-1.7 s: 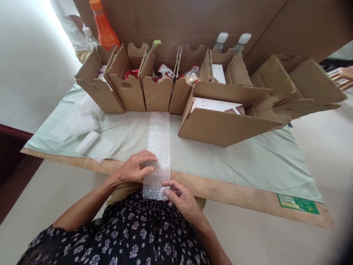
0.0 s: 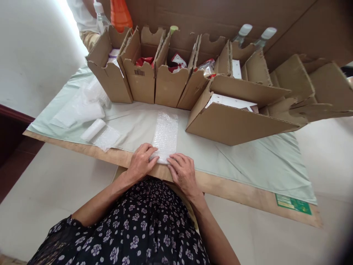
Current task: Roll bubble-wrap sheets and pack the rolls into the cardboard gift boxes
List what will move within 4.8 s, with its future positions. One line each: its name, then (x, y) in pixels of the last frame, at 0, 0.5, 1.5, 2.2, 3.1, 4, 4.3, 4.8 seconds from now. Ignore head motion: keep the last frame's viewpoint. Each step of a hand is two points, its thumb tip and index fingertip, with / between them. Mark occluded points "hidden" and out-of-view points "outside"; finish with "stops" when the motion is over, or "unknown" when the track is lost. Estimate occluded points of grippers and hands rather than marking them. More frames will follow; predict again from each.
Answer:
bubble-wrap strip: (165, 140) (164, 139) (163, 147) (164, 151) (168, 151) (181, 156) (181, 159) (185, 157)
left hand: (156, 156)/(158, 151) (156, 149)/(159, 145) (157, 158)/(160, 152) (156, 153)/(159, 149) (165, 148)/(163, 138) (172, 152)/(170, 142) (179, 154)/(175, 147) (183, 152)/(178, 148)
right hand: (170, 165)/(166, 160) (172, 160)/(168, 153) (169, 158)/(165, 153) (173, 157)/(169, 153) (180, 155)/(178, 142) (188, 158)/(186, 153) (188, 165)/(186, 156) (193, 162)/(190, 155)

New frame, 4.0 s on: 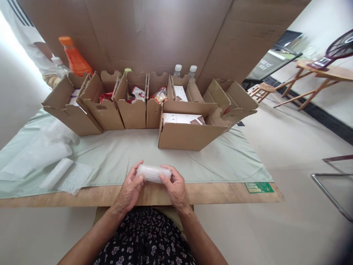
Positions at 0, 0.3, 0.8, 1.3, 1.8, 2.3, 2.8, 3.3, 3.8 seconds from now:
bubble-wrap strip: (154, 174) (154, 177) (157, 174) (230, 116) (209, 119) stops
cardboard gift box with white carton: (189, 129) (189, 129) (189, 129) (189, 129) (189, 129) (189, 129) (192, 129) (177, 145) (160, 141)
left hand: (144, 173)/(143, 162) (149, 172)/(148, 166) (153, 170)/(151, 166) (148, 164)/(146, 162) (150, 169)/(150, 166) (151, 170)/(151, 166) (171, 148)/(163, 128) (154, 167)/(147, 150) (144, 164)/(131, 143)
right hand: (160, 174)/(159, 169) (161, 181)/(159, 172) (165, 176)/(163, 169) (239, 118)/(242, 109) (209, 118)/(211, 118) (209, 119)/(206, 121) (210, 138)/(215, 129) (194, 160)/(199, 151) (182, 160)/(189, 147)

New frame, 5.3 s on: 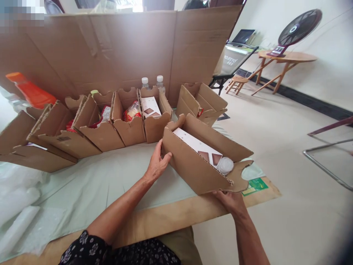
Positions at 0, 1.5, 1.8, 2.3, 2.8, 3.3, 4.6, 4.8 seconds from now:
cardboard gift box with white carton: (203, 158) (196, 129) (187, 118) (184, 113) (177, 107) stops
cardboard gift box with white carton: (155, 116) (155, 116) (155, 116) (155, 116) (156, 115) (153, 117) (154, 161) (138, 157)
left hand: (170, 152)/(166, 137) (178, 145)/(173, 137) stops
right hand: (210, 187)/(218, 170) (197, 151)/(202, 146) (187, 138)/(193, 137) (181, 134)/(181, 139) (169, 127)/(167, 114) (164, 121)/(163, 122) (177, 183)/(180, 175) (159, 171)/(162, 165)

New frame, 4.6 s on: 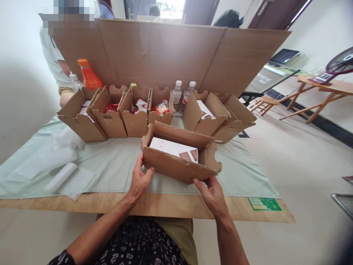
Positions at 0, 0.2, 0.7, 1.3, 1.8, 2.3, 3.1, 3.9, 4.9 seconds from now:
cardboard gift box with white carton: (178, 155) (164, 148) (164, 147) (165, 148) (174, 141) (188, 136) stops
bubble-wrap strip: (69, 180) (69, 180) (69, 180) (69, 180) (69, 180) (69, 180) (76, 175) (143, 179) (168, 184)
left hand: (153, 167)/(148, 152) (140, 165)/(134, 152) (139, 165)/(136, 153) (141, 166)/(137, 153) (150, 159)/(147, 143) (164, 156)/(160, 136) (62, 179)/(61, 170) (129, 179)/(139, 176) (125, 179)/(125, 180)
right hand: (196, 178)/(198, 174) (181, 164)/(183, 160) (195, 169)/(196, 161) (177, 166)/(181, 159) (186, 158)/(189, 155) (197, 156)/(200, 154) (194, 173)/(193, 171) (147, 182)/(148, 164) (189, 179)/(192, 182)

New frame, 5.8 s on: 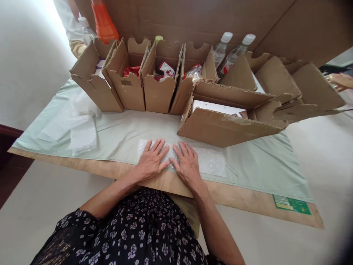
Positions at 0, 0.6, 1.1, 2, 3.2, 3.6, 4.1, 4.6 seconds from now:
bubble-wrap strip: (182, 158) (181, 157) (177, 157) (148, 150) (154, 150) stops
left hand: (169, 161)/(169, 147) (167, 162)/(169, 149) (155, 152)/(157, 143) (134, 162)/(139, 150) (140, 163)/(142, 150) (142, 162)/(143, 150) (141, 159)/(143, 151) (141, 158)/(142, 151)
right hand: (171, 156)/(172, 146) (178, 159)/(177, 149) (209, 157)/(211, 149) (162, 119)/(158, 114) (202, 143)/(199, 138) (218, 132)/(211, 127) (219, 78)/(212, 81) unknown

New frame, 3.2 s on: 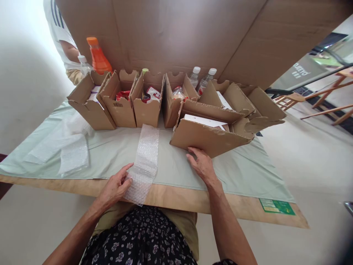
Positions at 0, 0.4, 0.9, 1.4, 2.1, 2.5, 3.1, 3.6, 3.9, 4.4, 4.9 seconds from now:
bubble-wrap strip: (145, 163) (145, 164) (144, 166) (144, 167) (144, 171) (143, 163) (146, 159) (145, 162) (146, 160) (145, 163) (148, 167)
left hand: (131, 178)/(133, 165) (133, 176)/(134, 165) (132, 173)/(134, 165) (132, 173)/(134, 166) (137, 193)/(138, 174) (130, 189)/(141, 180) (132, 177)/(133, 182) (133, 185)/(138, 181) (136, 175)/(139, 170) (136, 174)/(139, 171) (139, 177)/(142, 172)
right hand: (189, 154)/(186, 149) (196, 143)/(191, 139) (194, 100)/(190, 102) unknown

